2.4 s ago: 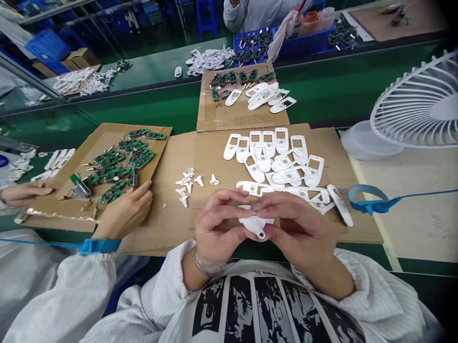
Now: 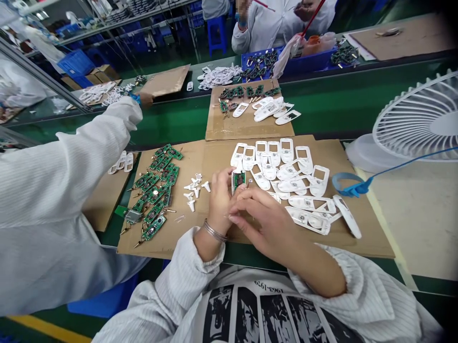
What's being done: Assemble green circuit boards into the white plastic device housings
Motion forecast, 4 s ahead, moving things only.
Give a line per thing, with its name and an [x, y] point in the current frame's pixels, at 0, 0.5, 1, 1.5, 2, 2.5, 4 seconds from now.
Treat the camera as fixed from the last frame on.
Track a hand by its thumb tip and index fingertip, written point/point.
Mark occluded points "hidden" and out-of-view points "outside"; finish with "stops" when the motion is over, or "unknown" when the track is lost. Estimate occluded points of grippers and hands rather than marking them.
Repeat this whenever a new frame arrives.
white device housing with circuit board and display: [238, 182] [238, 185] [244, 194] [236, 194] [235, 193] [244, 194] [243, 211]
left hand: [243, 184]/[237, 169] [239, 182]/[237, 166] [246, 190]/[253, 174] [240, 183]/[244, 181] [241, 186]/[243, 182] [244, 190]/[246, 182] [245, 206]/[253, 199]
right hand: [235, 215]/[232, 215] [259, 198]/[258, 201] [247, 188]/[250, 193] [269, 183]/[274, 189] [268, 185]/[270, 190] [245, 189]/[247, 194] [242, 208]/[250, 176]

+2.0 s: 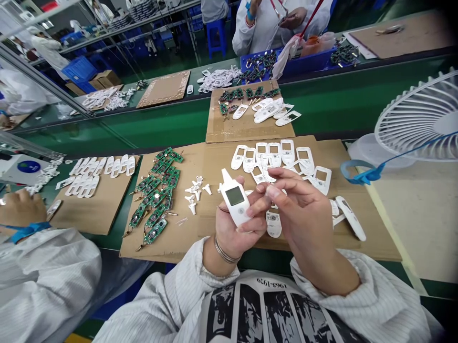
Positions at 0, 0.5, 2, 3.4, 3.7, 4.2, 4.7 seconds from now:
white device housing with circuit board and display: [235, 198] [242, 199] [238, 223] [143, 136] stops
bunch of white plastic housings: [267, 111] [267, 111] [267, 111] [267, 111] [267, 111] [260, 110] [256, 116]
left hand: [242, 189]/[243, 185] [244, 193]/[246, 185] [246, 209]/[254, 202] [211, 124]/[211, 122] [221, 189]/[222, 181] [217, 186]/[222, 181] [212, 184]/[219, 179]
right hand: [268, 188]/[270, 193] [246, 192]/[248, 198] [242, 211]/[250, 179] [268, 192]/[262, 189] [254, 203]/[249, 201] [255, 119]/[261, 107] unknown

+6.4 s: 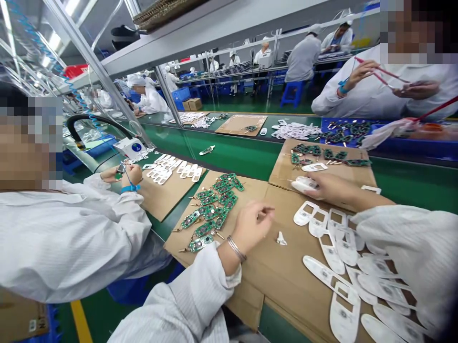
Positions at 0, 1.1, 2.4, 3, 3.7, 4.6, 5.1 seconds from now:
white plastic housing with window: hidden hidden hidden [319, 178] [268, 266] [269, 270] [269, 270]
white plastic housing with window: hidden hidden [322, 177] [357, 161] [289, 233] [296, 260] [296, 260]
white plastic housing with window: hidden [385, 213] [385, 213] [385, 213] [385, 213] [354, 200] [322, 216]
left hand: [272, 215]/[276, 210] [278, 195]/[275, 195] unknown

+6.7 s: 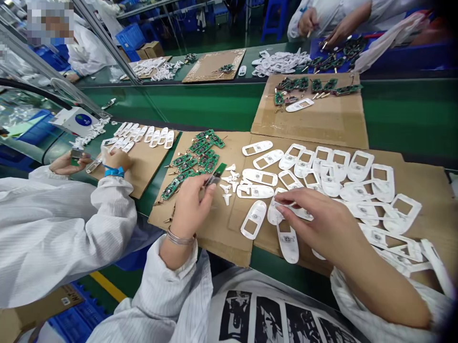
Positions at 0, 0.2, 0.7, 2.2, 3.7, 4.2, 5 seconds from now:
green circuit board with display: [215, 177] [262, 197] [281, 203] [280, 198] [281, 216] [281, 212] [294, 220]
left hand: [215, 186]/[215, 181] [253, 200]/[256, 195] [275, 197]/[283, 192] [277, 206]/[271, 188] [273, 214]/[284, 200] [274, 214]/[286, 203] [291, 223]/[293, 213]
right hand: [280, 205]/[276, 199] [279, 203]/[276, 182] [294, 226]/[286, 226] [295, 198]/[293, 200] [296, 220]/[297, 218] [294, 218]/[296, 216] [311, 218]/[313, 229]

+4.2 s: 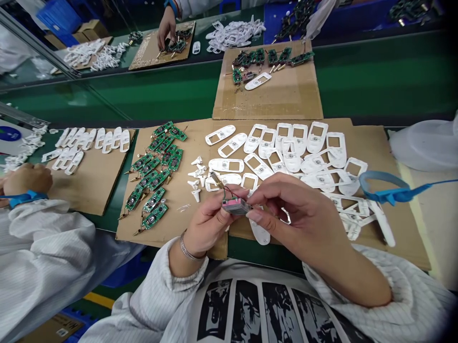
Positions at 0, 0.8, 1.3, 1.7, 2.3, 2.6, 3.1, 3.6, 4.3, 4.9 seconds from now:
green circuit board with display: [235, 206] [248, 212] [253, 216] [250, 217] [250, 216] [253, 218] [253, 218] [251, 209] [239, 180] [236, 181]
left hand: [229, 209]/[241, 194] [244, 216]/[248, 204] [247, 223]/[251, 205] [246, 225]/[252, 208] [244, 216]/[247, 197] [245, 217]/[252, 200] [246, 217]/[251, 200] [250, 214]/[246, 195] [245, 187]/[239, 174] [235, 188]/[237, 173]
right hand: [248, 210]/[250, 207] [263, 206]/[266, 217] [258, 209]/[266, 211] [257, 212]/[264, 215] [259, 211]/[258, 205] [258, 211]/[263, 212] [262, 208]/[268, 218] [255, 204]/[257, 203] [260, 224]/[264, 229] [230, 227]/[235, 213]

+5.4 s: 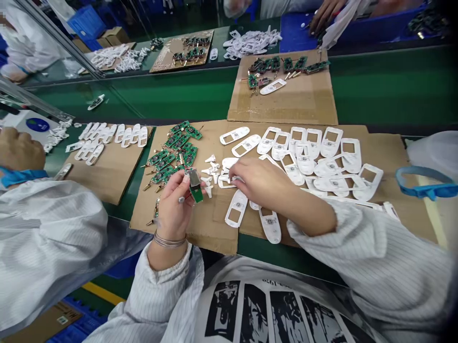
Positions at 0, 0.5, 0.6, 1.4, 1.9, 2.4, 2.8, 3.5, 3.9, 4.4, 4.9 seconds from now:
green circuit board with display: [195, 186] [207, 195] [208, 197] [237, 213] [249, 207] [249, 211] [251, 211] [258, 212] [259, 213] [257, 214] [252, 211]
small white plastic tip: hidden hidden [233, 171] [266, 188] [271, 198] [271, 201] [268, 205] [274, 208] stops
left hand: [193, 175]/[194, 173] [204, 185]/[216, 182] [207, 186]/[218, 180] [239, 200]/[254, 195] [251, 213]/[262, 198] [250, 215]/[261, 200] [253, 218]/[264, 203] [258, 219]/[270, 207] [262, 220]/[272, 205] [263, 221]/[272, 206] [262, 220]/[263, 198]
right hand: [236, 181]/[235, 181] [236, 177]/[226, 179] [244, 175]/[232, 176] [265, 193]/[264, 186] [271, 199]/[266, 196] [270, 203]/[266, 199] [270, 202]/[262, 200] [276, 205]/[270, 203] [274, 204]/[270, 202] [277, 205]/[269, 204] [271, 209]/[261, 198]

